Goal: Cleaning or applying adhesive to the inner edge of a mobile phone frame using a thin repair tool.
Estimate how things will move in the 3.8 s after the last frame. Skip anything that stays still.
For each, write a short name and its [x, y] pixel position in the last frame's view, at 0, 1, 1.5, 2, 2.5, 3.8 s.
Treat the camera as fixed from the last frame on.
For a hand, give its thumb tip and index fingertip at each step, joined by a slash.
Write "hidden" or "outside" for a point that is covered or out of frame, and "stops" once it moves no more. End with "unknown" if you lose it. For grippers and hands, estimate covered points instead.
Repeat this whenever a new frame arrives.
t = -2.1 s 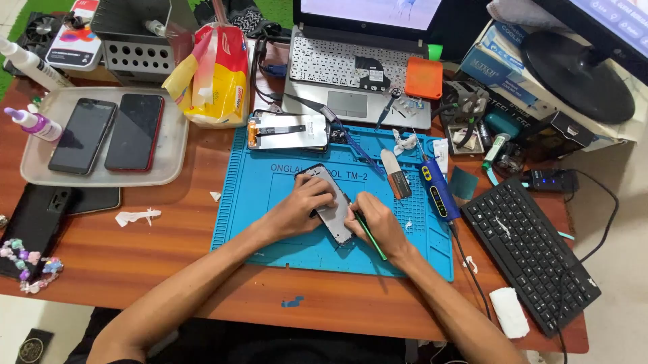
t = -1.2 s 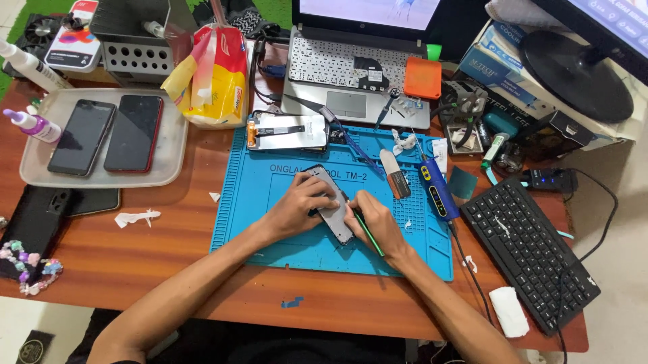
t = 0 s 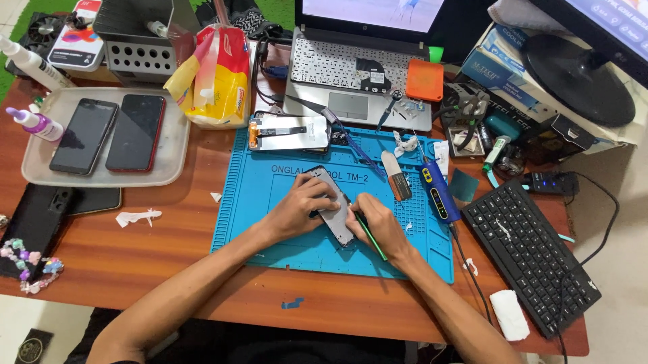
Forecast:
thin green-handled repair tool: [368, 232] [369, 233] [367, 230] [366, 229] [370, 234] [391, 219]
right hand: [348, 209]/[353, 213] [350, 212]/[355, 214] [347, 210]/[353, 212] [347, 211]/[353, 213] [351, 211]/[358, 217] [375, 190]/[357, 187]

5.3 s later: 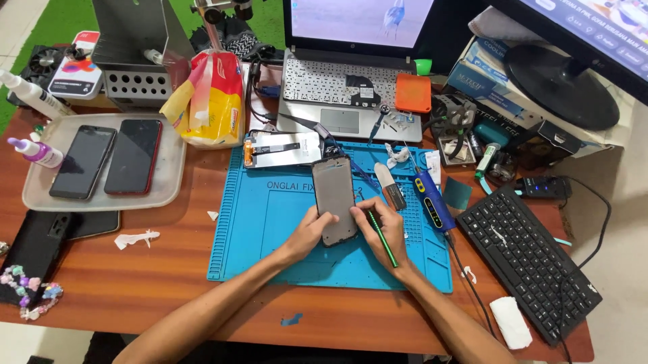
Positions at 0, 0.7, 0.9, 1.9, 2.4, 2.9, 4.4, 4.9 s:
phone frame with gray inner plate: [335, 200] [320, 195] [311, 197] [321, 211] [318, 208] [317, 208] [317, 211] [320, 213]
thin green-handled repair tool: [381, 236] [384, 234] [372, 243] [372, 240] [376, 249] [371, 246] [363, 245] [364, 245]
left hand: [336, 216]/[347, 204] [324, 205]/[342, 191] [322, 203]/[333, 184] [329, 198]/[330, 187] [323, 194]/[328, 191] [327, 198]/[330, 193] [332, 199]/[330, 185] [330, 197]/[335, 188]
right hand: [353, 209]/[354, 212] [366, 206]/[358, 209] [353, 223]/[354, 218] [351, 217]/[351, 217] [356, 224]/[355, 227] [347, 226]/[351, 223] stops

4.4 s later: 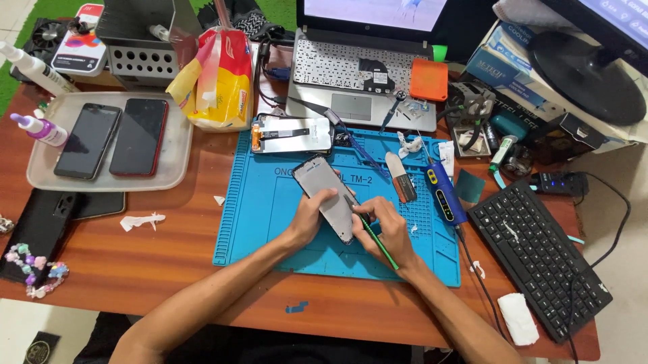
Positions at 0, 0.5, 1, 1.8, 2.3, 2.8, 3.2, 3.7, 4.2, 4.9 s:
left hand: [343, 188]/[341, 173] [341, 185]/[346, 177] [342, 188]/[345, 178] [341, 189]/[343, 179] [336, 194]/[337, 196] [343, 191]/[345, 184] [339, 190]/[341, 183] [338, 190]/[339, 185] stops

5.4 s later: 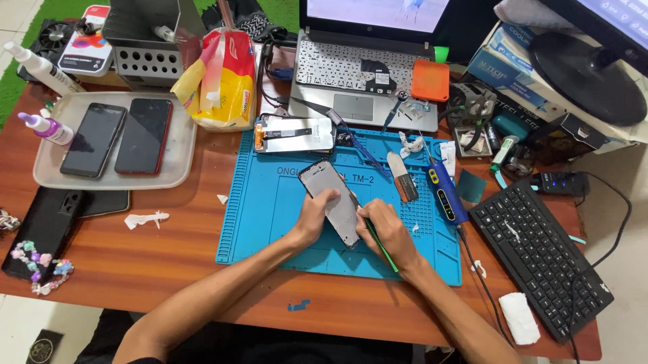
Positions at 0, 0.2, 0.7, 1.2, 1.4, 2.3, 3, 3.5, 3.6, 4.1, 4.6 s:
right hand: [357, 214]/[359, 219] [355, 213]/[357, 217] [358, 217]/[361, 222] [356, 215]/[359, 219] [367, 208]/[368, 205] [358, 214]/[359, 216] stops

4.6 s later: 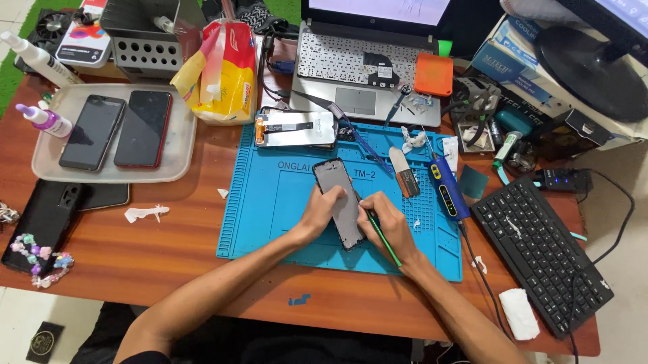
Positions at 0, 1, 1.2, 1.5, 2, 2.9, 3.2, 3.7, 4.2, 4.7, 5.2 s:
left hand: [349, 187]/[339, 192] [348, 186]/[342, 192] [348, 189]/[342, 194] [347, 187]/[336, 193] [346, 186]/[346, 191] [346, 190]/[347, 188] stops

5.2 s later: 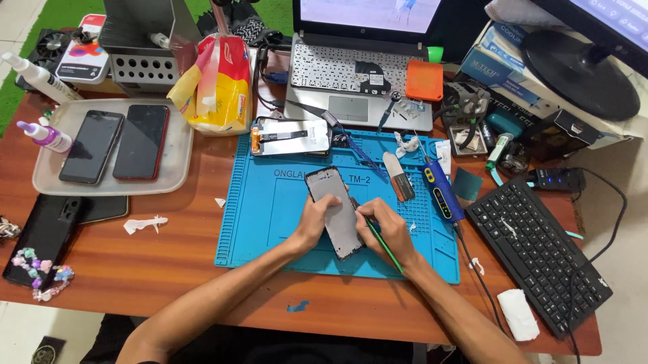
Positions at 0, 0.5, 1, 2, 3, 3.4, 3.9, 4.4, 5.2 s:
thin green-handled repair tool: [380, 240] [379, 240] [383, 224] [378, 222] [389, 215] [392, 211] [387, 212] [385, 217] [386, 226]
left hand: [341, 196]/[342, 189] [342, 194]/[342, 192] [347, 198]/[347, 189] [356, 188]/[363, 177] [347, 189]/[355, 178] [337, 186]/[352, 174] [336, 183]/[343, 169] [329, 185]/[345, 172] [343, 181]/[344, 171]
right hand: [358, 211]/[359, 215] [356, 214]/[359, 217] [365, 201]/[358, 198] [359, 202]/[362, 208] [378, 190]/[380, 199] [370, 191]/[385, 205] [365, 202]/[378, 201] [364, 210]/[376, 208] [370, 206]/[364, 206]

